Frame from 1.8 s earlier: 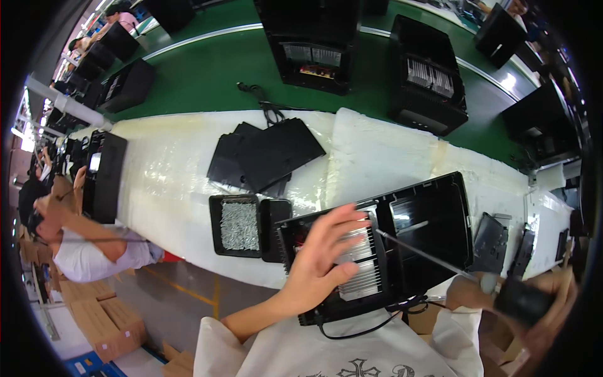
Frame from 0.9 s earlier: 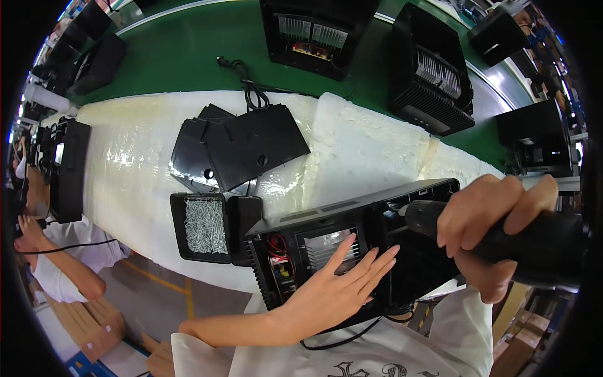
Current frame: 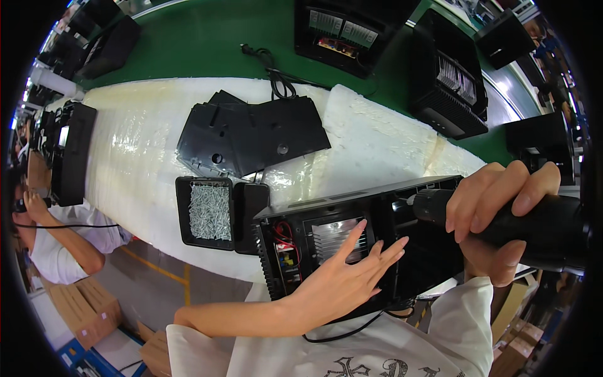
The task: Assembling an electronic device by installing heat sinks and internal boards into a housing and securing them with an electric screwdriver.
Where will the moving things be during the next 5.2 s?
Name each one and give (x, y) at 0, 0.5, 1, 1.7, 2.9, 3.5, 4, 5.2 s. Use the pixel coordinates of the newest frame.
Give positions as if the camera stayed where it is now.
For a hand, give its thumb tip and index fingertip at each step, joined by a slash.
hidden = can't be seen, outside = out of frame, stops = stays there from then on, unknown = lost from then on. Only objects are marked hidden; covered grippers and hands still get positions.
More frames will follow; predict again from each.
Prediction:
black device housing with heat sinks: (360, 247) (358, 247) (359, 247) (360, 248) (416, 215) (391, 244) stops
black electric screwdriver: (509, 222) (502, 219) (497, 206) (493, 199) (555, 228) (508, 328) outside outside
left hand: (378, 290)/(393, 253) (376, 289)/(391, 253) (377, 288)/(390, 252) (379, 291)/(392, 257) (395, 300)/(397, 288) (209, 220)/(206, 217) (281, 296)/(281, 282) (321, 339)/(330, 308)
right hand: (510, 277)/(523, 196) (503, 271)/(518, 194) (497, 259)/(505, 180) (493, 248)/(488, 177) (560, 202)/(555, 208) unknown

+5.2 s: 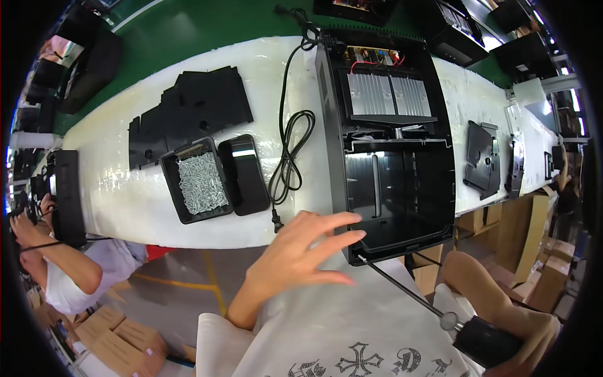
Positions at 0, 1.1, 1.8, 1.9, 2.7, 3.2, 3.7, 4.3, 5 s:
black device housing with heat sinks: (388, 146) (394, 142) (389, 139) (389, 139) (389, 139) (389, 139) (363, 140) (358, 141) (360, 133)
black electric screwdriver: (492, 344) (430, 353) (499, 373) (518, 366) (510, 304) (512, 305) (517, 313) (515, 294) (514, 290)
left hand: (351, 279)/(348, 236) (362, 263)/(359, 242) (205, 184)/(201, 185) (204, 186)/(200, 187) (391, 195)/(402, 214) (426, 193)/(439, 204) (404, 258)/(412, 229) (386, 248)/(396, 233) (395, 250)/(394, 238)

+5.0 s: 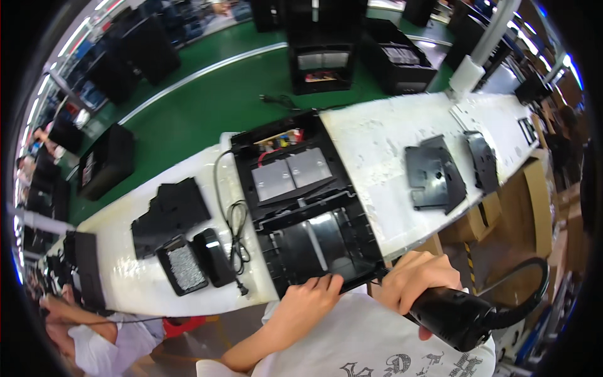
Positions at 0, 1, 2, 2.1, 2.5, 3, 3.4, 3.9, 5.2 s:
black device housing with heat sinks: (303, 203) (216, 79) (189, 68) stops
black device housing with heat sinks: (398, 57) (398, 57) (429, 54) (445, 53) (398, 158) (274, 220) (283, 215) (278, 214) (278, 214)
black electric screwdriver: (438, 309) (408, 143) (401, 147) stops
left hand: (339, 295)/(331, 285) (179, 12)/(195, 20) (277, 161)/(293, 155) (311, 156)/(329, 153) (366, 181)/(359, 161) (219, 237)/(216, 215) (283, 197)/(295, 180) (364, 264)/(375, 232) (163, 216)/(152, 201)
right hand: (411, 341)/(403, 305) (394, 128)/(406, 131) (457, 35)/(456, 38) (478, 45)/(473, 48) (470, 242)/(480, 234) (295, 295)/(292, 294) (388, 239)/(382, 239) (364, 266)/(361, 261) (377, 282)/(376, 280)

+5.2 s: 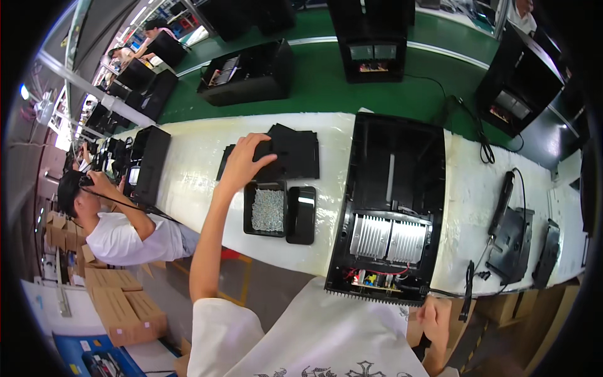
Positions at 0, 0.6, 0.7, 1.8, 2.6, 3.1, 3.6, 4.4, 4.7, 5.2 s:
black electric screwdriver: (501, 205) (501, 205) (501, 205) (501, 205) (501, 205) (502, 204) (508, 234) outside stops
black plastic divider plate: (285, 156) (276, 124) (316, 104) (382, 198) (388, 204) stops
left hand: (272, 156)/(267, 138) (239, 125)/(238, 123) (276, 135)/(273, 132) (344, 212)/(347, 160) (331, 206)/(335, 177) (260, 216)/(258, 214) (283, 215)/(282, 212) (371, 272)/(378, 275) (381, 291)/(383, 293) (378, 277)/(380, 279)
right hand: (422, 310)/(421, 308) (438, 274)/(443, 246) (403, 224)/(417, 153) (444, 214)/(428, 201) (427, 215)/(408, 201) (493, 198)/(512, 186) (496, 240)/(525, 224) unknown

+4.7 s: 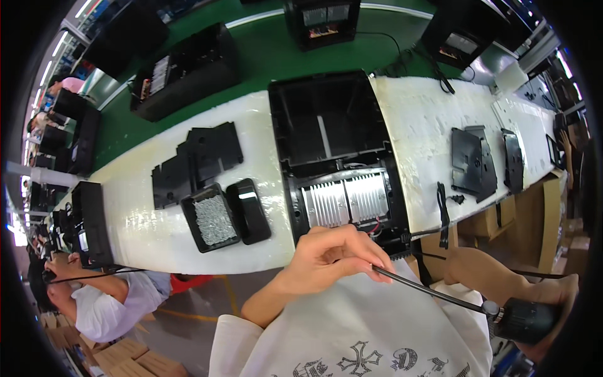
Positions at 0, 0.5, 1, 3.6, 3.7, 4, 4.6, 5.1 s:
black electric screwdriver: (528, 316) (523, 313) (520, 311) hidden (458, 326) (389, 316) (335, 331) (306, 348)
left hand: (367, 261)/(369, 260) (357, 247)/(359, 248) (230, 225)/(234, 216) (315, 245)/(325, 234) (288, 234)/(294, 219) (219, 229)/(215, 223) (211, 226)/(209, 225) (219, 226)/(216, 221)

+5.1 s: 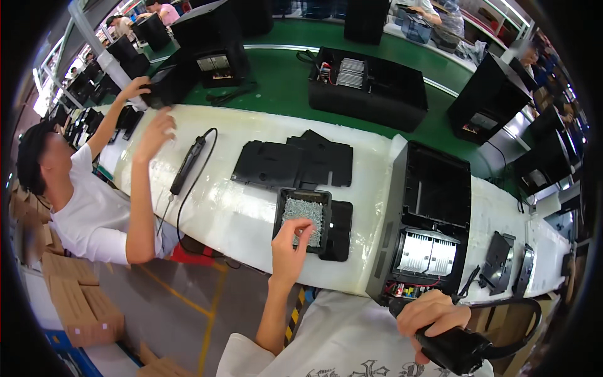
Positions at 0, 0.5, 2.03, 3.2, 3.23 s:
black electric screwdriver: (438, 337) (440, 324) (524, 332) (527, 214) (527, 214)
left hand: (307, 227)/(309, 221) (387, 262)/(387, 262) (460, 260)/(458, 253) (417, 225)/(426, 216) (416, 225)/(426, 216)
right hand: (406, 365)/(428, 327) (422, 362)/(419, 326) unknown

